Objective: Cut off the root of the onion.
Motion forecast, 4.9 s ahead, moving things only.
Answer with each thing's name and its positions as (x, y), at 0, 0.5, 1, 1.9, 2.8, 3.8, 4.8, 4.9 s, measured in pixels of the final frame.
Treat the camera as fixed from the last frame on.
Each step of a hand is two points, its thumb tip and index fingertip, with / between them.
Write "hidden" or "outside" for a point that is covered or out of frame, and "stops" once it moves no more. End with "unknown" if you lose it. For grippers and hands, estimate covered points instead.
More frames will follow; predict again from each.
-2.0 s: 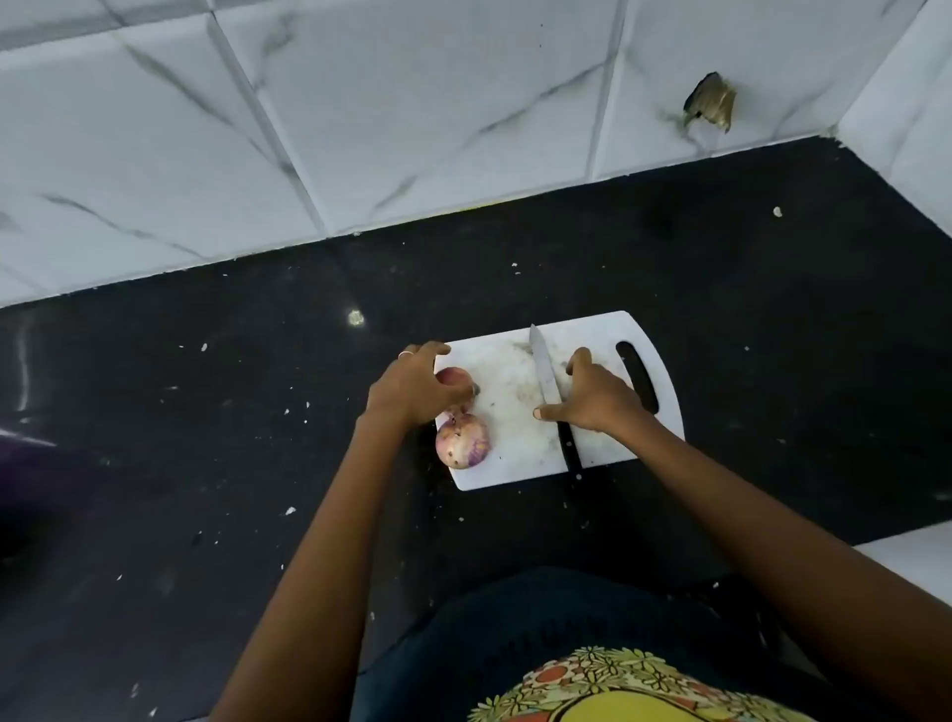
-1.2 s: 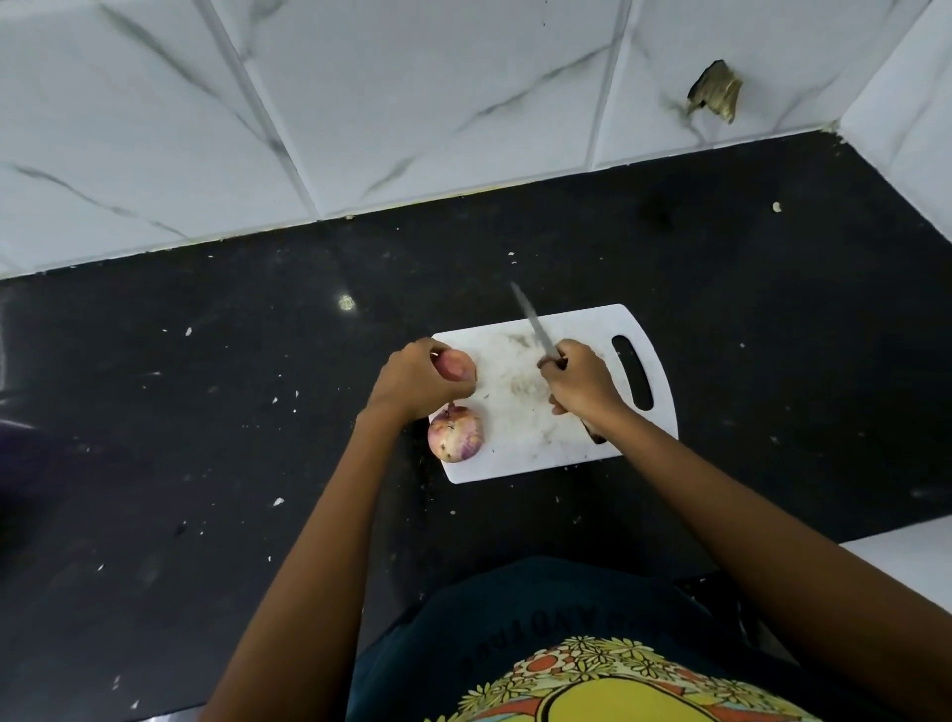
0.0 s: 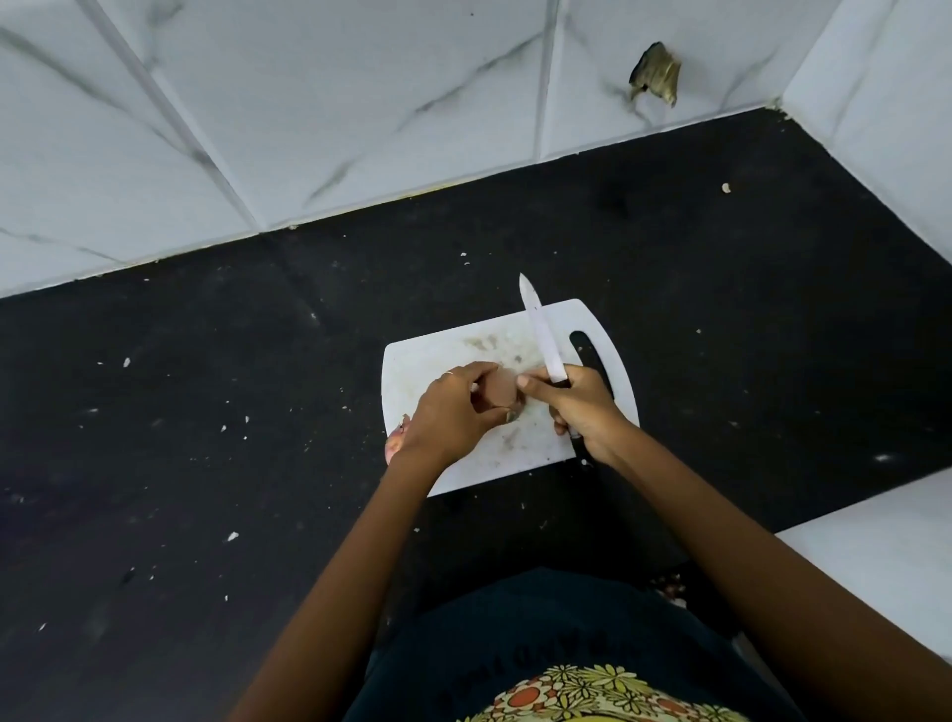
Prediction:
black-handled kitchen knife: (558, 375) (575, 399) (557, 417) (547, 418) (547, 416) (543, 397) (565, 417) (561, 421)
left hand: (515, 412)/(496, 365) (517, 407)/(494, 364) (518, 407)/(496, 366) (520, 407)/(503, 373) (520, 400)/(510, 374) (517, 395)/(515, 384) (513, 416)/(495, 365) (515, 417)/(493, 365)
right hand: (523, 373)/(521, 379) (560, 390)/(546, 404) (546, 408)/(534, 417) (541, 422)/(538, 419) (552, 429)/(544, 410) (542, 411)/(535, 389) (552, 398)/(539, 423) (549, 409)/(543, 425)

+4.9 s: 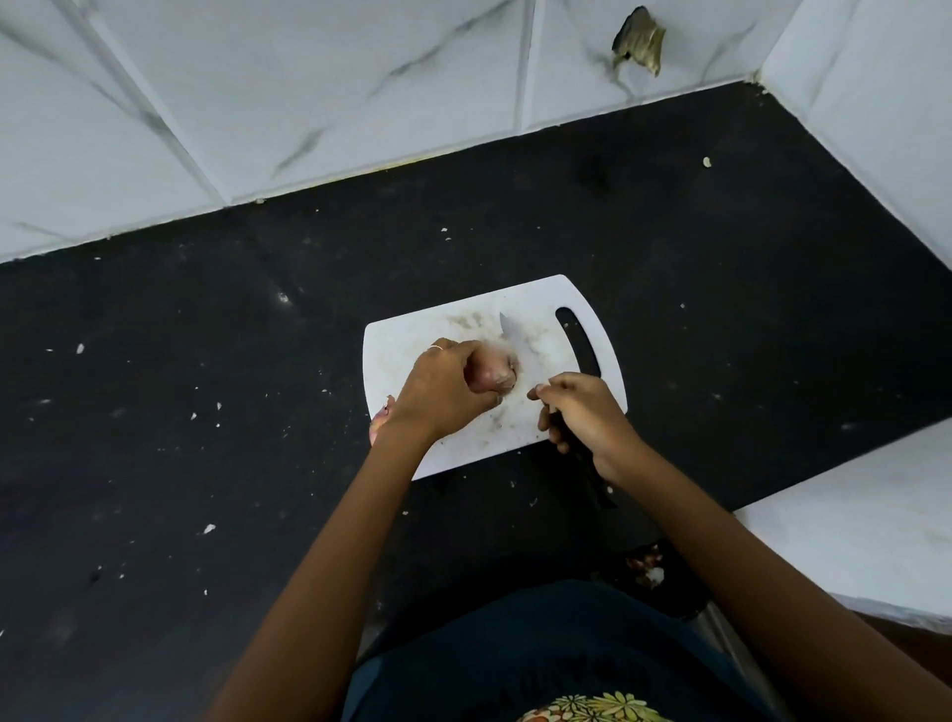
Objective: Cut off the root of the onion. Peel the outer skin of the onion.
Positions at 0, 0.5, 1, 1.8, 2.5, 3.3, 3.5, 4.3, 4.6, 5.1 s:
black-handled kitchen knife: (550, 397) (546, 394) (541, 390) (547, 399) (557, 387) (549, 364) (564, 356) (540, 370) (542, 383) (541, 397)
left hand: (503, 395)/(479, 343) (511, 381)/(492, 347) (506, 380)/(492, 345) (507, 376)/(488, 344) (502, 390)/(475, 340) (504, 389)/(467, 338) (498, 387)/(462, 337) (510, 386)/(482, 335) (502, 396)/(475, 349) (519, 388)/(481, 346)
right hand: (538, 386)/(531, 402) (541, 383)/(531, 367) (539, 385)/(525, 355) (547, 408)/(533, 369) (552, 385)/(548, 393) (503, 363)/(509, 358) (525, 354)/(532, 343) (513, 354)/(514, 374) (512, 376)/(513, 384) (535, 390)/(527, 401)

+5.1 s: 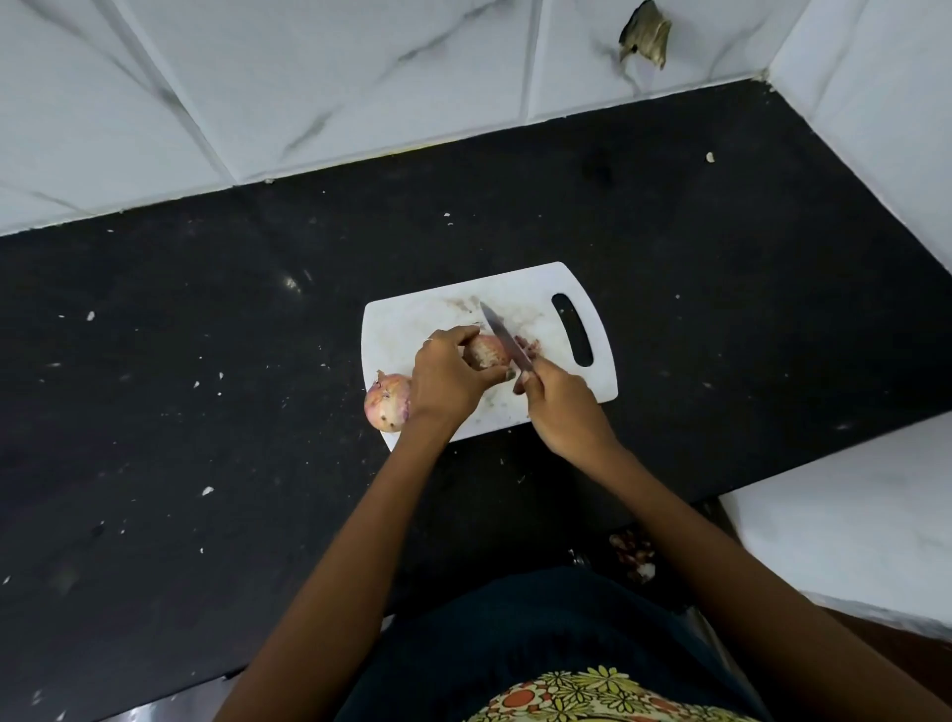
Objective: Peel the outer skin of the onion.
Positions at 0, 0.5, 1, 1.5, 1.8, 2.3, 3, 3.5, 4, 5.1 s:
red onion: (486, 356) (487, 356) (487, 354) (486, 351) (489, 358) (475, 346) (474, 338) (482, 354) (480, 349) (476, 347)
black-handled kitchen knife: (533, 377) (533, 377) (532, 375) (530, 378) (536, 383) (520, 368) (512, 369) (515, 361) (528, 376) (536, 373)
left hand: (511, 368)/(477, 326) (514, 365)/(479, 331) (512, 359)/(477, 328) (504, 354)/(477, 330) (512, 372)/(482, 333) (486, 352)/(468, 328) (483, 331)/(466, 329) (470, 319)/(452, 352) (497, 355)/(463, 330) (488, 347)/(459, 340)
right hand: (527, 369)/(519, 380) (538, 391)/(529, 364) (531, 390)/(525, 357) (529, 390)/(525, 369) (529, 401)/(529, 386) (518, 381)/(514, 361) (507, 388)/(509, 365) (506, 377)/(508, 359) (522, 386)/(520, 375) (529, 371)/(529, 364)

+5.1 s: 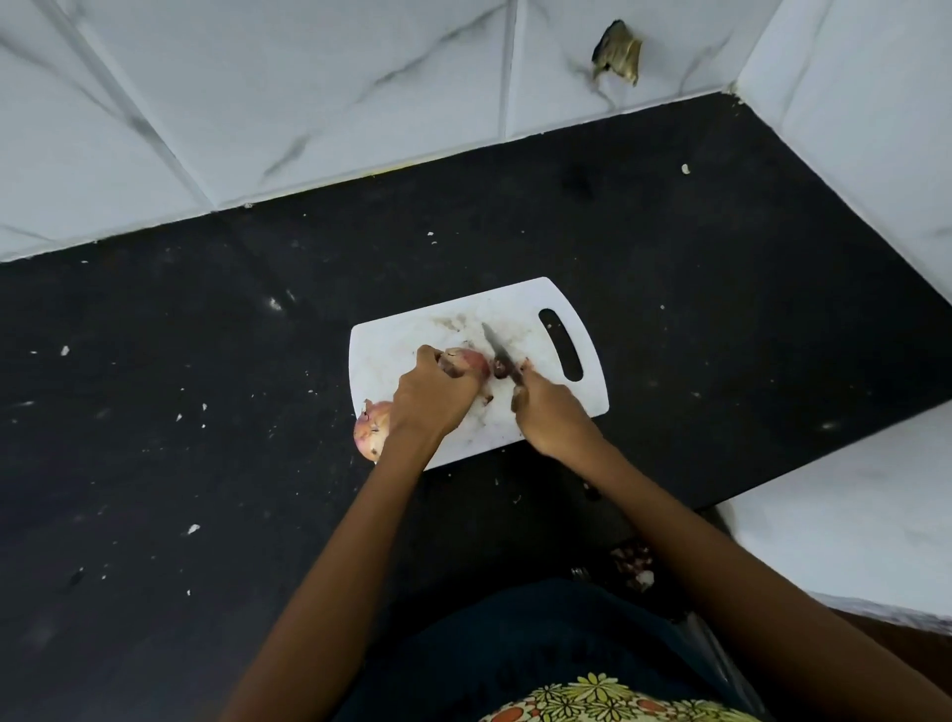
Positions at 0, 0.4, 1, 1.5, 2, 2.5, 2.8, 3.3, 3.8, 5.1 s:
red onion: (466, 368) (456, 368) (440, 334) (450, 337) (450, 331) (448, 331) (448, 338) (446, 354) (444, 358) (452, 372)
black-handled kitchen knife: (527, 392) (550, 361) (520, 402) (524, 361) stops
brown onion root end: (527, 373) (529, 375) (516, 455) stops
left hand: (477, 367)/(448, 360) (472, 362)/(440, 362) (432, 324)/(424, 327) (441, 326)/(470, 340) (443, 320)/(470, 329) (445, 328)/(470, 313) (445, 334)/(460, 327) (447, 353)/(463, 343) (443, 358)/(461, 342) (440, 363)/(466, 366)
right hand: (519, 389)/(519, 381) (543, 361)/(534, 367) (515, 411)/(503, 415) (529, 353)/(527, 348) (509, 307)/(506, 308) (464, 321)/(464, 299) (467, 332)/(466, 312) (468, 352)/(469, 333) (477, 342)/(476, 325) (476, 357)/(466, 339)

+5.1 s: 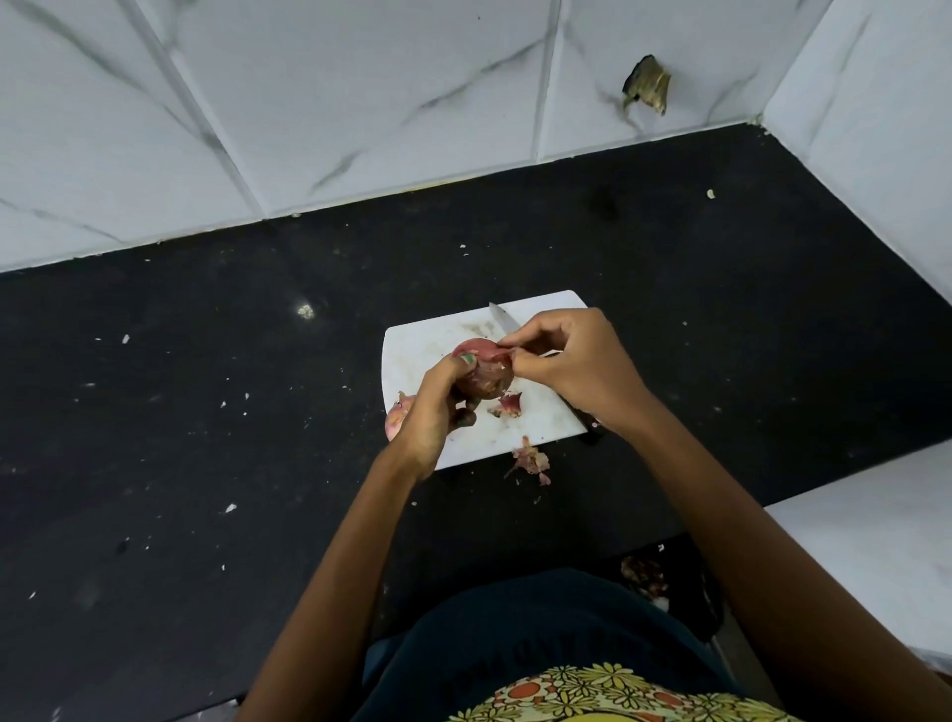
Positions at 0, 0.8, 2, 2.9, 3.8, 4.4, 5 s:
purple onion skin piece: hidden (534, 339) (536, 476) stops
left hand: (474, 359)/(495, 365) (467, 355)/(492, 360) (466, 362)/(493, 369) (460, 339)/(487, 351) (457, 330)/(502, 357) (434, 326)/(480, 350) (460, 328)/(501, 355)
right hand: (506, 355)/(498, 339) (537, 337)/(531, 330) (482, 367)/(496, 345) (521, 412)/(530, 432) (505, 354)/(498, 346) (524, 414)/(527, 411) (486, 367)/(486, 346)

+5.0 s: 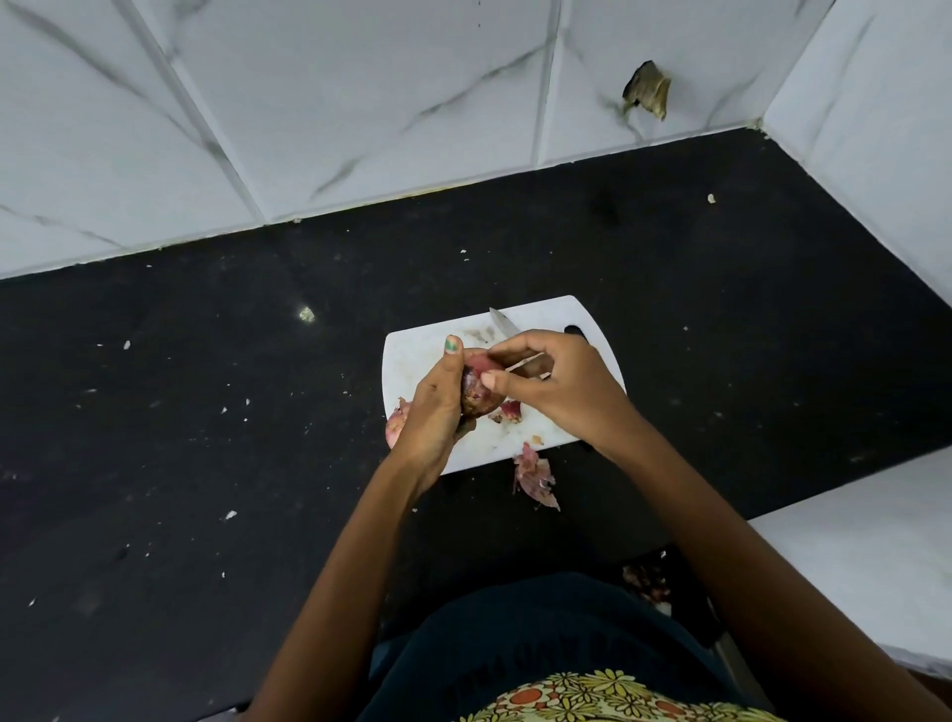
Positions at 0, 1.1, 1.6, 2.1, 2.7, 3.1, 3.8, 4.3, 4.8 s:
red onion: (479, 381) (472, 390) (485, 408) (494, 380) (491, 385) (487, 392) (498, 399) (492, 408) (488, 403)
left hand: (460, 335)/(502, 361) (439, 343)/(486, 361) (474, 350)/(495, 357) (499, 387)/(492, 373) (475, 379)/(493, 367) (493, 398)/(493, 369) (517, 425)/(511, 374) (512, 434)/(511, 376) (508, 431)/(504, 372)
right hand: (486, 374)/(486, 352) (537, 424)/(548, 415) (491, 402)/(492, 384) (488, 406)/(512, 359) (521, 389)/(515, 368) (527, 420)/(514, 417) (526, 370)/(514, 364) (510, 404)/(502, 385) (497, 401)/(495, 389)

